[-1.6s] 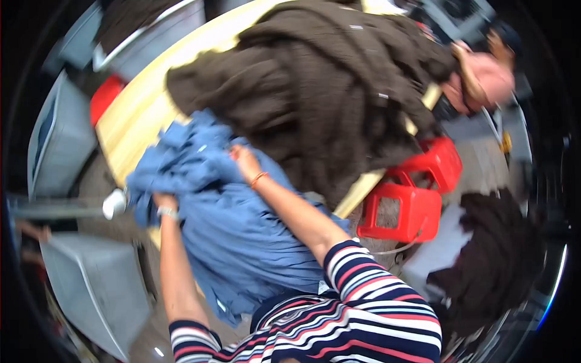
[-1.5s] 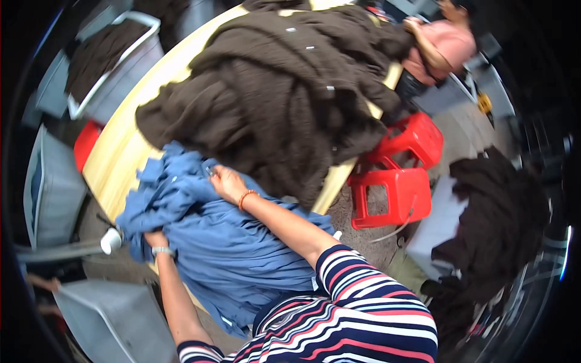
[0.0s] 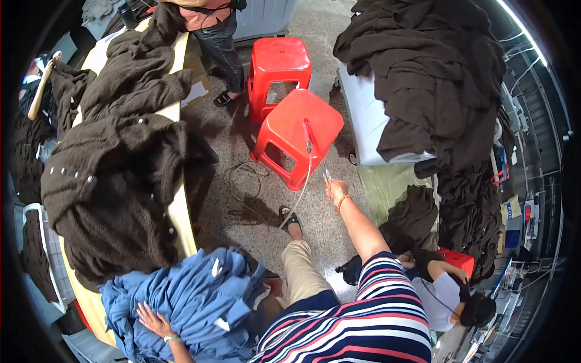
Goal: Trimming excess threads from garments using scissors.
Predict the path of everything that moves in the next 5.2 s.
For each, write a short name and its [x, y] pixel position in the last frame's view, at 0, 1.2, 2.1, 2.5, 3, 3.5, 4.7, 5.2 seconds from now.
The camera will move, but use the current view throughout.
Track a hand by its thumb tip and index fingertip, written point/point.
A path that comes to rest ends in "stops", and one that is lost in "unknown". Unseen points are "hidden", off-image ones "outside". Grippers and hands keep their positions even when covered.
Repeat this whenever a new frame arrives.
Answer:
pile of blue polo shirts: [186, 304] [196, 312] [179, 299] [189, 294] [198, 300] [200, 314] [210, 309] [210, 309]
red air blow gun with metal nozzle: [307, 132] hidden [131, 263] [144, 273] [150, 296] [164, 324] [141, 246] [120, 262]
blue polo shirt: hidden hidden hidden hidden hidden hidden [142, 319] [165, 318]
left hand: [156, 312]/[143, 302] [156, 315]/[148, 306] [224, 322]/[213, 337] [237, 301]/[229, 306] [242, 307]/[241, 306] [183, 362]/[185, 360] [152, 362]/[144, 360] [176, 361]/[169, 361]
right hand: [328, 178]/[326, 181] [315, 135]/[318, 140] [147, 273]/[150, 263] [157, 278]/[156, 263] [169, 305]/[158, 290] [185, 320]/[171, 314] [165, 256]/[149, 246] [138, 269]/[127, 262]

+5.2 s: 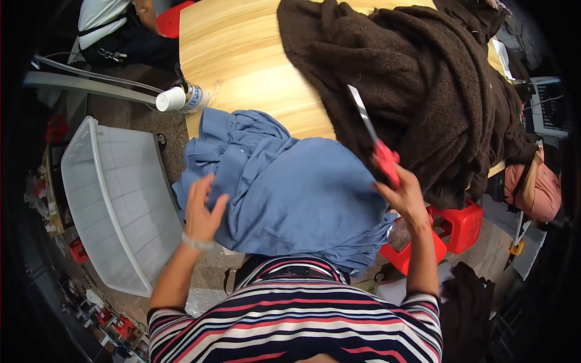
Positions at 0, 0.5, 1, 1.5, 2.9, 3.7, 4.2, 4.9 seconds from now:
red air blow gun with metal nozzle: [384, 158] [380, 135] [334, 232] [416, 132] [315, 110] [327, 141] [326, 143] [330, 128]
blue polo shirt: [304, 195] [292, 183] [294, 186] [315, 104] [318, 93] [315, 92] [313, 95] [310, 85]
left hand: [224, 196]/[216, 180] [193, 155]/[196, 158] [206, 197]/[194, 169] [217, 86]/[222, 81] [306, 126]/[305, 104] [304, 118]/[303, 94] [287, 120]/[285, 96] [260, 94]/[266, 86]
right hand: [377, 186]/[379, 162] [377, 165]/[380, 155] [340, 249]/[341, 228] [411, 149]/[413, 148] [323, 122]/[331, 121] [333, 153]/[341, 150] [335, 153]/[339, 147] [336, 137]/[338, 129]

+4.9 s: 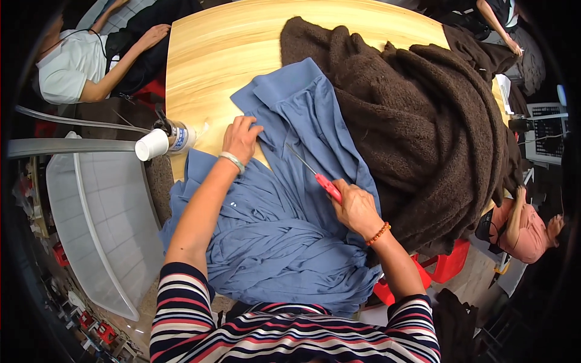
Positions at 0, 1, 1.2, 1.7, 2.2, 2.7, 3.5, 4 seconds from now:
red air blow gun with metal nozzle: [327, 185] [332, 188] [348, 219] [321, 255] [317, 322] [322, 308] [301, 288] [282, 286]
blue polo shirt: [309, 132] [316, 131] [316, 151] stops
blue polo shirt: hidden hidden hidden [269, 244] [277, 239] [278, 237] [274, 225] [276, 226]
left hand: [253, 134]/[261, 127] [296, 146]/[295, 125] [276, 151]/[277, 129] [253, 276]/[244, 263] [251, 272]/[254, 270] [245, 271]/[249, 264] [231, 247]/[231, 248] [205, 235]/[209, 232]
right hand: [332, 196]/[335, 187] [334, 201]/[342, 193] [349, 228]/[351, 221] [334, 262]/[326, 251] [328, 327]/[329, 317] [332, 317]/[325, 305] [310, 299]/[315, 288] [297, 296]/[295, 286]

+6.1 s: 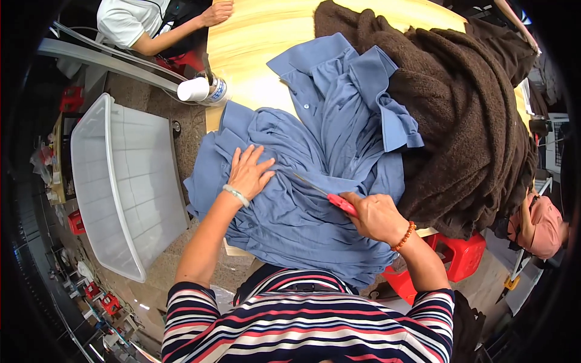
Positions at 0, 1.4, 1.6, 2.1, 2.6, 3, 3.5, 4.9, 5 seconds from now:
red air blow gun with metal nozzle: [340, 202] [342, 192] [308, 164] [335, 180] [323, 175] [331, 171] [361, 129] [337, 244] [332, 246]
blue polo shirt: [290, 186] [302, 187] [303, 189] [299, 186] [298, 188] [299, 181] [363, 145] [351, 135] [351, 135]
left hand: [272, 174]/[274, 160] [279, 147]/[279, 147] [277, 145]/[276, 145] [264, 130]/[264, 137] [254, 127]/[258, 128] [265, 110]/[263, 119] [361, 113]/[360, 98] [258, 217]/[250, 208] [257, 225]/[250, 213]
right hand: [352, 212]/[347, 193] [348, 203]/[352, 193] [320, 178]/[327, 171] [342, 191]/[345, 181] [330, 186]/[337, 180] [337, 184]/[342, 175] [355, 135]/[365, 130] [339, 256]/[339, 242] [339, 257]/[335, 241]

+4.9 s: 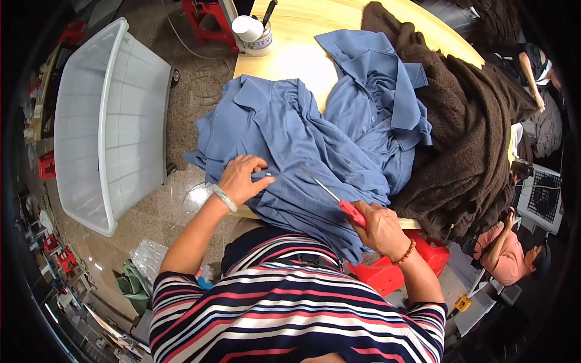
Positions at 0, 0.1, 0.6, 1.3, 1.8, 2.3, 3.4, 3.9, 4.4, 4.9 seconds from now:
red air blow gun with metal nozzle: [350, 211] [346, 213] [310, 225] [308, 218] [290, 194] [391, 144] [304, 181] [350, 175] [351, 200] [332, 211]
blue polo shirt: [300, 159] [298, 160] [301, 163] [298, 158] [324, 152] [383, 119] stops
blue polo shirt: hidden hidden hidden hidden hidden hidden [286, 158] [300, 161] [302, 166] [298, 167]
left hand: [269, 175]/[262, 165] [267, 183]/[260, 170] [264, 170]/[263, 168] [244, 151]/[243, 151] [303, 81]/[296, 82] [317, 112]/[303, 98] [252, 134]/[259, 133] [292, 101]/[294, 93] [296, 149]/[292, 152] [274, 166]/[271, 160]
right hand: [351, 223]/[353, 210] [350, 224]/[350, 208] [323, 235]/[326, 221] [319, 230]/[323, 217] [306, 202]/[296, 181] [390, 156]/[393, 142] [314, 194]/[315, 180] [350, 187]/[353, 174] [355, 211]/[360, 203] [341, 224]/[342, 209]

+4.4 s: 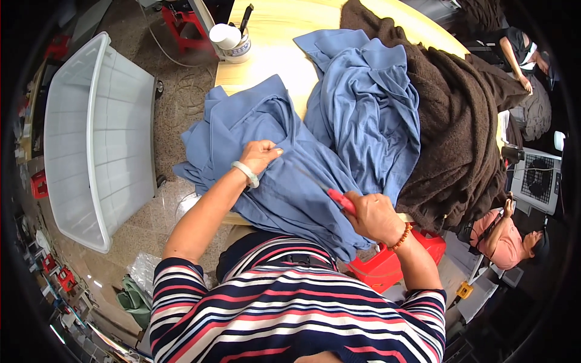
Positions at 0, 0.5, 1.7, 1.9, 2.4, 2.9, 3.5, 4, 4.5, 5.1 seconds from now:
red air blow gun with metal nozzle: [340, 200] [322, 212] [323, 197] [314, 223] [326, 205] [337, 188] [282, 185] [317, 218] [271, 226] [263, 229]
blue polo shirt: [290, 168] [286, 169] [281, 171] [284, 171] [358, 169] [364, 126] stops
blue polo shirt: hidden hidden hidden hidden hidden [270, 167] [261, 161] [263, 167] [263, 164] [262, 161]
left hand: [282, 152]/[279, 155] [261, 170]/[259, 164] [269, 158]/[265, 152] [270, 158]/[260, 157] [443, 124]/[443, 100] [252, 153]/[240, 154] [234, 158]/[231, 161] [240, 194]/[234, 187] [231, 181]/[231, 180] [229, 183]/[226, 185]
right hand: [345, 211]/[350, 203] [332, 225]/[332, 209] [334, 212]/[336, 200] [328, 229]/[326, 216] [364, 119]/[365, 105] [348, 198]/[340, 179] [296, 196]/[298, 185] [330, 226]/[325, 213] [292, 228]/[290, 220] [287, 229]/[285, 223]

